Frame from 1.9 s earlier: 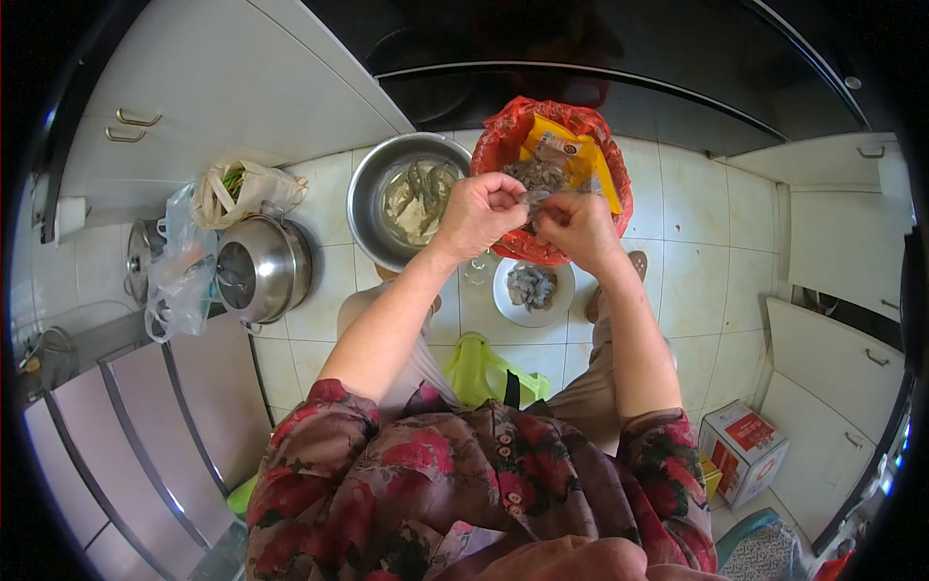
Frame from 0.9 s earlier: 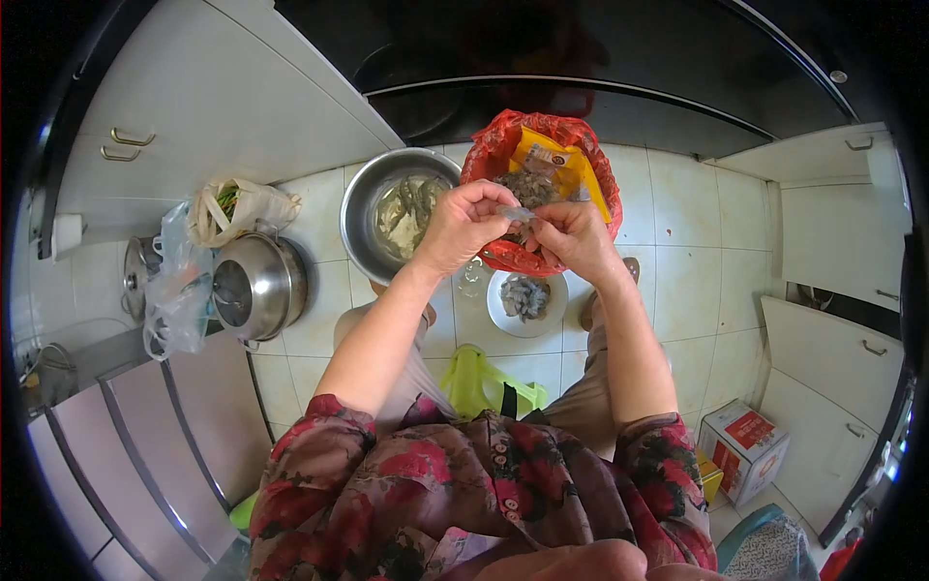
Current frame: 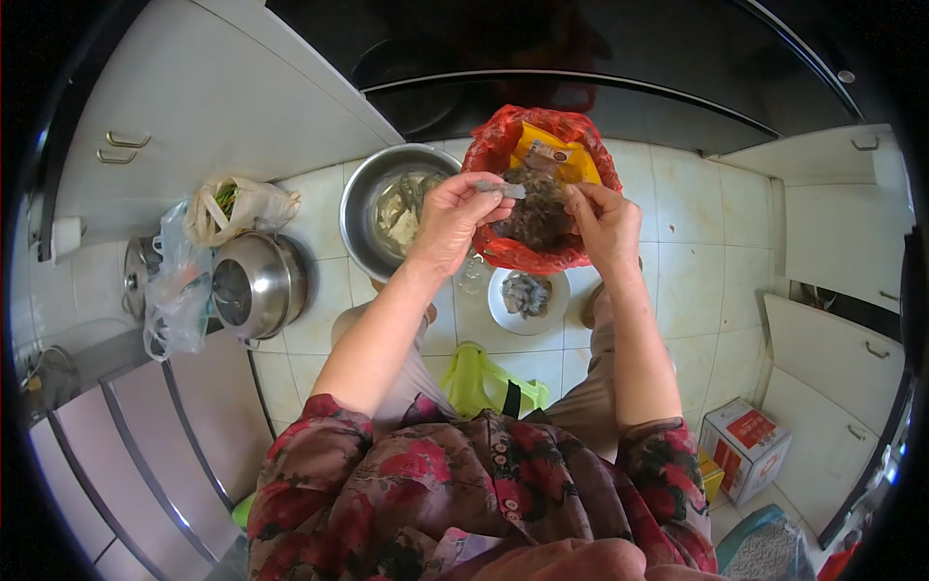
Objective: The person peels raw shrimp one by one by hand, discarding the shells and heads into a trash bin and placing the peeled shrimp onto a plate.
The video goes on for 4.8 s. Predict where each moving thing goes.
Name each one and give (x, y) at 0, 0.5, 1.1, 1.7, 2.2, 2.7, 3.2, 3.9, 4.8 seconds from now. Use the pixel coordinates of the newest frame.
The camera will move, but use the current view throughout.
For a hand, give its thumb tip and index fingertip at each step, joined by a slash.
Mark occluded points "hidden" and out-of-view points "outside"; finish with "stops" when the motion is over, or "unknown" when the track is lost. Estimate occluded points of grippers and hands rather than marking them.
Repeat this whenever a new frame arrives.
raw grey shrimp: (504, 190) (518, 199) (527, 204) (530, 214) (522, 203) (524, 228) (533, 227) (530, 205) (533, 202)
left hand: (493, 193)/(500, 180) (513, 205)/(523, 202) (513, 207)/(524, 190) (533, 228)/(530, 177) (515, 204)/(527, 198) (516, 226)/(527, 220) (516, 224)/(531, 215) (504, 211)/(513, 189) (517, 221)/(518, 201)
right hand: (572, 202)/(571, 197) (538, 215)/(540, 201) (534, 215)/(532, 215) (550, 198)/(544, 203) (542, 205)/(532, 204) (541, 234)/(537, 227) (545, 218)/(540, 221) (537, 203)/(527, 220) (539, 209)/(527, 224)

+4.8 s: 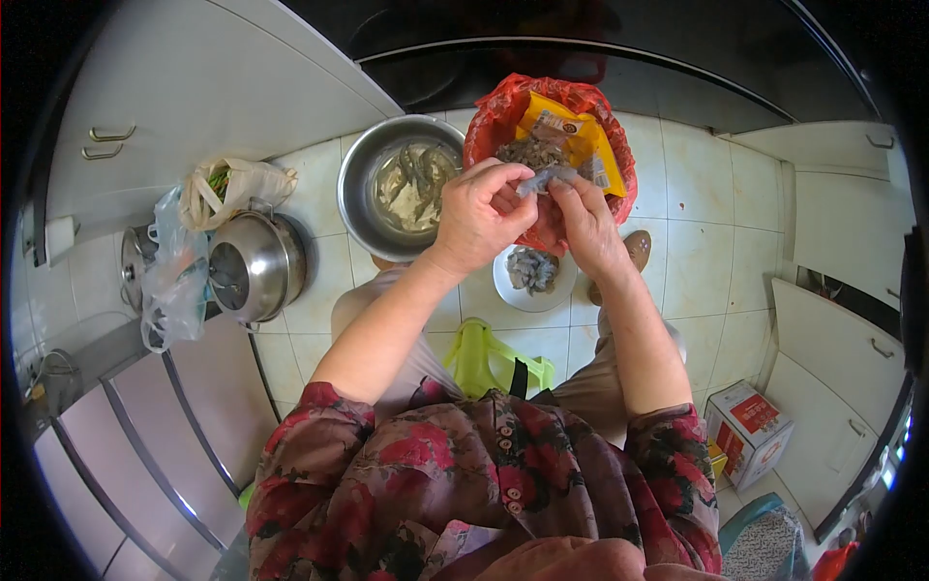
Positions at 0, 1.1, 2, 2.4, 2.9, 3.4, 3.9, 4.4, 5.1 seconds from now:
raw grey shrimp: (546, 177) (532, 164) (532, 199) (533, 202) (533, 203) (518, 157) (534, 181) (527, 194) (523, 172)
left hand: (528, 198)/(530, 175) (507, 174)/(514, 171) (526, 203)/(531, 195) (530, 216)/(534, 203) (527, 214)/(530, 203) (498, 173)/(500, 154) (521, 194)/(525, 179) (525, 207)/(528, 191) (515, 191)/(513, 172)
right hand: (552, 184)/(539, 200) (558, 176)/(553, 197) (544, 211)/(544, 193) (549, 216)/(549, 203) (555, 207)/(554, 198) (569, 178)/(573, 174) (545, 179)/(542, 199) (543, 196)/(542, 209) (543, 185)/(543, 202)

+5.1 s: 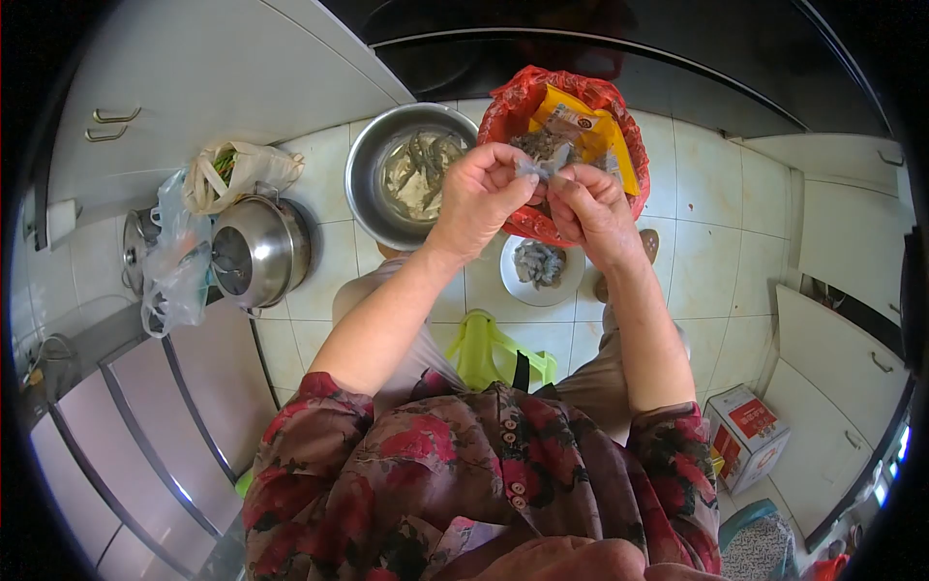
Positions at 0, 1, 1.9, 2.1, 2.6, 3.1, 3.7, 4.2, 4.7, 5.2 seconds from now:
raw grey shrimp: (541, 166) (545, 179) (536, 166) (536, 173) (550, 177) (543, 171) (542, 164) (544, 174) (536, 164) (537, 184)
left hand: (532, 184)/(531, 165) (525, 184)/(535, 169) (516, 166)/(517, 157) (529, 183)/(536, 160) (540, 194)/(549, 173) (527, 174)/(545, 184) (526, 169)/(540, 179) (530, 176)/(552, 166) (518, 154)/(539, 156) (526, 162)/(541, 170)
right hand: (561, 179)/(560, 196) (561, 183)/(553, 174) (547, 177)/(541, 176) (544, 179)/(539, 188) (550, 182)/(547, 196) (551, 180)/(554, 197) (551, 174)/(545, 170) (565, 169)/(557, 170) (556, 176)/(550, 169) (555, 193)/(554, 182)

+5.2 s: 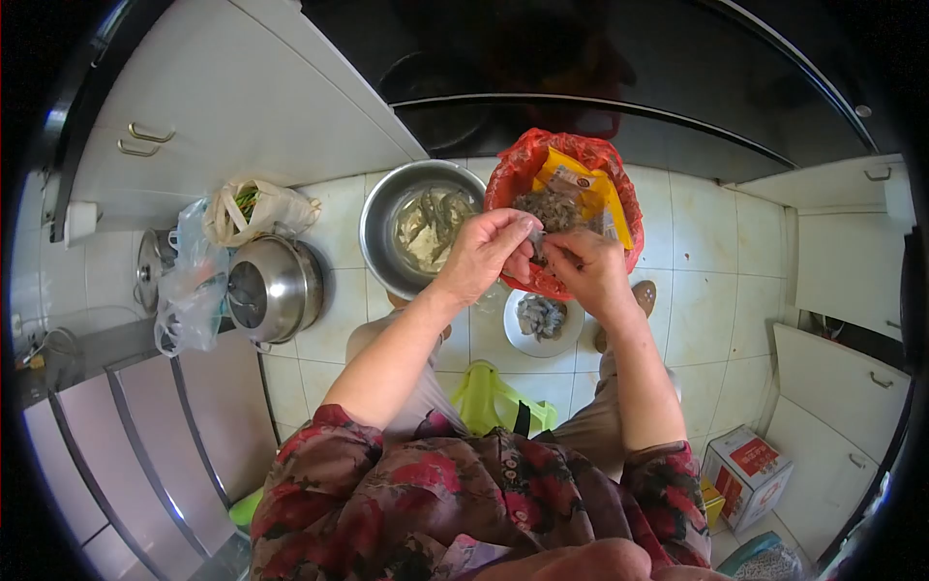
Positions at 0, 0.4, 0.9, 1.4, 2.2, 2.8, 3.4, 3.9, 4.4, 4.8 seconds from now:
left hand: (527, 223)/(540, 230) (531, 226)/(539, 236) (523, 220)/(538, 228) (523, 219)/(536, 222) (526, 228)/(541, 221) (533, 241)/(538, 225) (533, 236)/(540, 231) (524, 241)/(539, 239) (525, 232)/(543, 229) (534, 239)/(540, 230)
right hand: (552, 250)/(551, 241) (549, 256)/(551, 253) (556, 252)/(555, 244) (563, 238)/(564, 234) (572, 228)/(560, 223) (557, 228)/(556, 239) (557, 232)/(556, 243) (560, 235)/(554, 243) (577, 223)/(572, 227) (555, 236)/(554, 223)

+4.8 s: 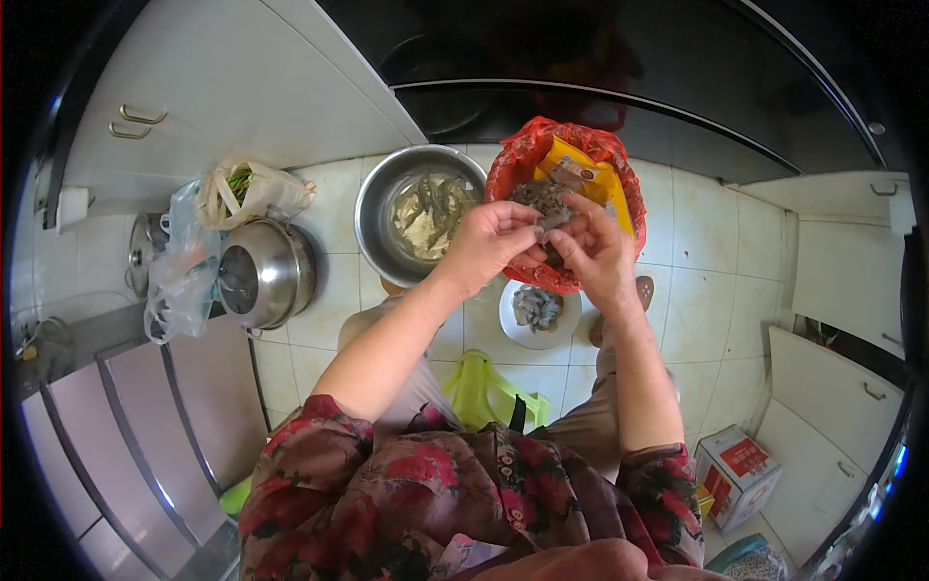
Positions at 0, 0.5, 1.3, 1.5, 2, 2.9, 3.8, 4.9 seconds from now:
raw grey shrimp: (552, 221) (548, 233) (549, 226) (543, 227) (535, 226) (548, 260) hidden hidden
left hand: (537, 232)/(544, 222) (533, 239)/(551, 228) (533, 217)/(551, 218) (529, 216)/(547, 223) (533, 233)/(546, 225) (545, 261)/(544, 266) (397, 214)/(399, 210) (403, 246)/(405, 245)
right hand: (560, 230)/(559, 216) (573, 219)/(561, 226) (576, 221)/(569, 237) (562, 232)/(554, 235) (549, 240)/(546, 231) (572, 255)/(570, 245) (574, 245)/(572, 236) (550, 245)/(549, 238)

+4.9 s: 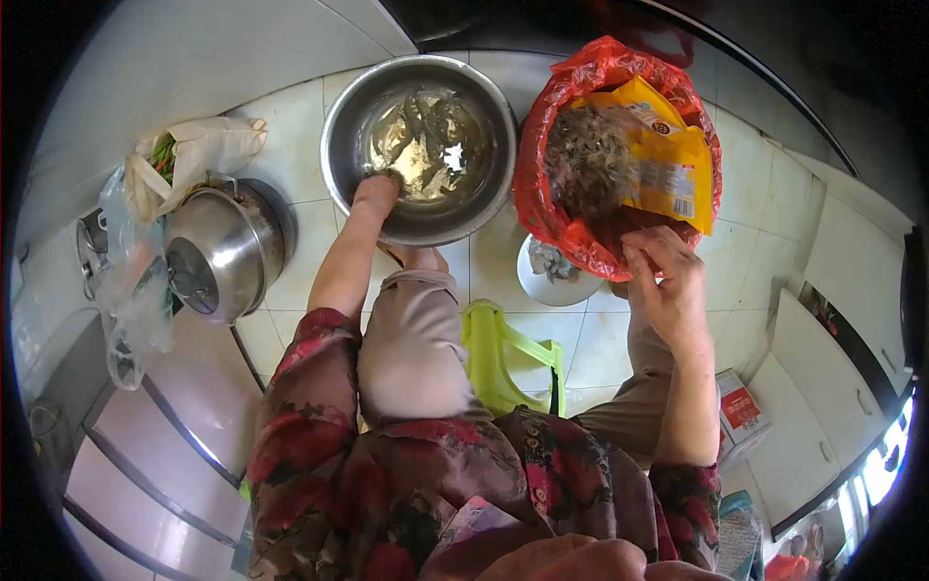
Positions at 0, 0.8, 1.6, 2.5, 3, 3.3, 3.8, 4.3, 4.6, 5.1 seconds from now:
raw grey shrimp: hidden (464, 174) (667, 252) (667, 260) (691, 253) (686, 246) (671, 263) (664, 269) (667, 261) (672, 259)
left hand: (389, 188)/(391, 183) (463, 174)/(468, 160) (679, 246)/(678, 235) (680, 266)/(686, 250) (698, 277)/(713, 253) (685, 265)/(705, 250) (667, 285)/(685, 269) (661, 293)/(675, 279) (663, 286)/(681, 273) (660, 268)/(676, 254)
right hand: (633, 253)/(632, 241) (632, 263)/(634, 236) (683, 270)/(691, 250) (691, 273)/(694, 268) (710, 259)/(706, 258) (712, 252)/(708, 249) (699, 274)/(687, 259) (691, 283)/(686, 265) (692, 267)/(688, 249) (724, 243)/(723, 228)

